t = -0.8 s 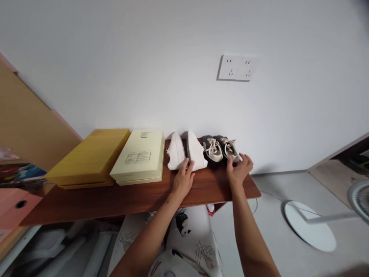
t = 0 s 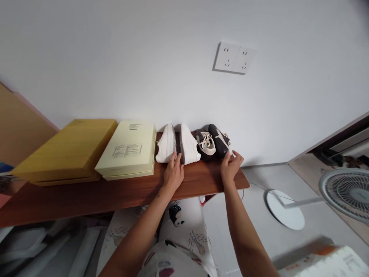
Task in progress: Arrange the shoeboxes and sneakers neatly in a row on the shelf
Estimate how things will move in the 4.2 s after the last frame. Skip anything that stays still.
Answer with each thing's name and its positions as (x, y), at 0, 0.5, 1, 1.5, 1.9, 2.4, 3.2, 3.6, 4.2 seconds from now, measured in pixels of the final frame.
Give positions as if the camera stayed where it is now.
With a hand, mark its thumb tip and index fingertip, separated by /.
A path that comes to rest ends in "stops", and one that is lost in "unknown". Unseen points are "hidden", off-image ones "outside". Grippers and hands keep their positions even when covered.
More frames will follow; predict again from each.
left hand: (182, 166)/(180, 154) (181, 166)/(180, 154) (181, 167)/(181, 155) (181, 167)/(181, 155) (182, 169)/(183, 157) (162, 217)/(166, 215) (5, 185)/(8, 184) outside/(30, 166) unknown
right hand: (225, 155)/(230, 152) (201, 152)/(204, 149) (203, 155)/(201, 157) (208, 159)/(203, 149) (207, 177)/(208, 171) (206, 180)/(204, 177) (64, 184)/(79, 168) (59, 167)/(87, 150) (72, 161)/(103, 152)

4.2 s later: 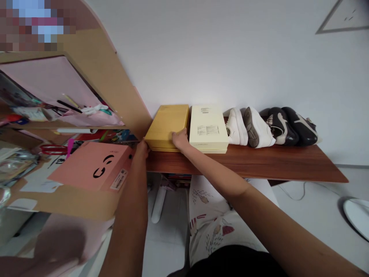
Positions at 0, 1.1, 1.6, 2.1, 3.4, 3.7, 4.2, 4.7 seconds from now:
right hand: (173, 134)/(186, 129) (157, 130)/(168, 127) (158, 130)/(166, 125) (165, 131)/(175, 122) (169, 139)/(174, 140) (172, 141)/(176, 143) (174, 138)/(178, 140) (172, 143)/(176, 141)

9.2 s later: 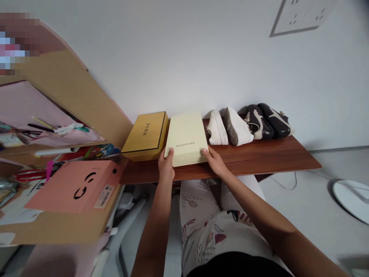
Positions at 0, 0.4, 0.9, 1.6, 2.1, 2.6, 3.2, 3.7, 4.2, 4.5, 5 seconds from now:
left hand: (171, 148)/(168, 146) (172, 149)/(168, 146) (171, 142)/(168, 140) (208, 147)/(200, 137) (224, 142)/(211, 136) (227, 140)/(212, 133) (223, 144)/(224, 135) (222, 145)/(223, 135) (245, 139)/(243, 126) (264, 138)/(255, 126) (269, 138)/(264, 133)
right hand: (203, 151)/(201, 145) (201, 151)/(199, 146) (200, 144)/(198, 141) (245, 144)/(245, 140) (239, 143)/(245, 137) (236, 141)/(240, 134) (234, 142)/(233, 135) (233, 142)/(231, 135) (252, 129)/(253, 122) (277, 126)/(284, 121) (277, 132)/(280, 125)

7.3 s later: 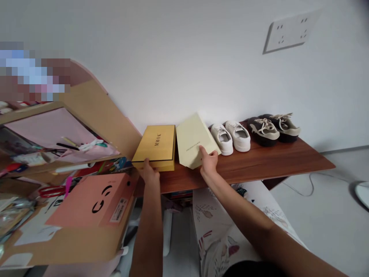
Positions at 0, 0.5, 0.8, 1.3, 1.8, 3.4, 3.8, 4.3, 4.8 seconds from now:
white sneaker: (222, 138) (222, 138) (222, 138) (222, 136) (227, 132) (225, 134) stops
white sneaker: (238, 136) (238, 136) (238, 136) (238, 132) (242, 133) (246, 135) stops
left hand: (146, 156)/(145, 159) (167, 169)/(167, 167) (169, 168)/(168, 170) (229, 152)/(227, 143) (224, 139)/(226, 143) unknown
right hand: (200, 146)/(205, 148) (191, 164)/(187, 164) (192, 165)/(189, 167) (241, 143)/(240, 136) (259, 138)/(256, 144) (297, 127)/(300, 126) (306, 129)/(306, 128) (261, 163)/(263, 157) (192, 180)/(192, 179)

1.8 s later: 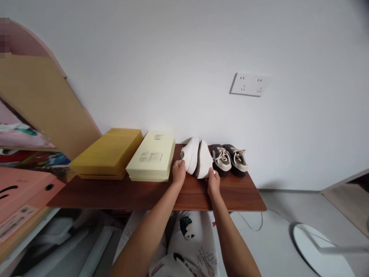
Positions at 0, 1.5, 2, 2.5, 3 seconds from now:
right hand: (213, 169)/(211, 174) (247, 167)/(251, 166) (254, 170)/(255, 169) (202, 198)/(208, 191) (121, 204)/(125, 202)

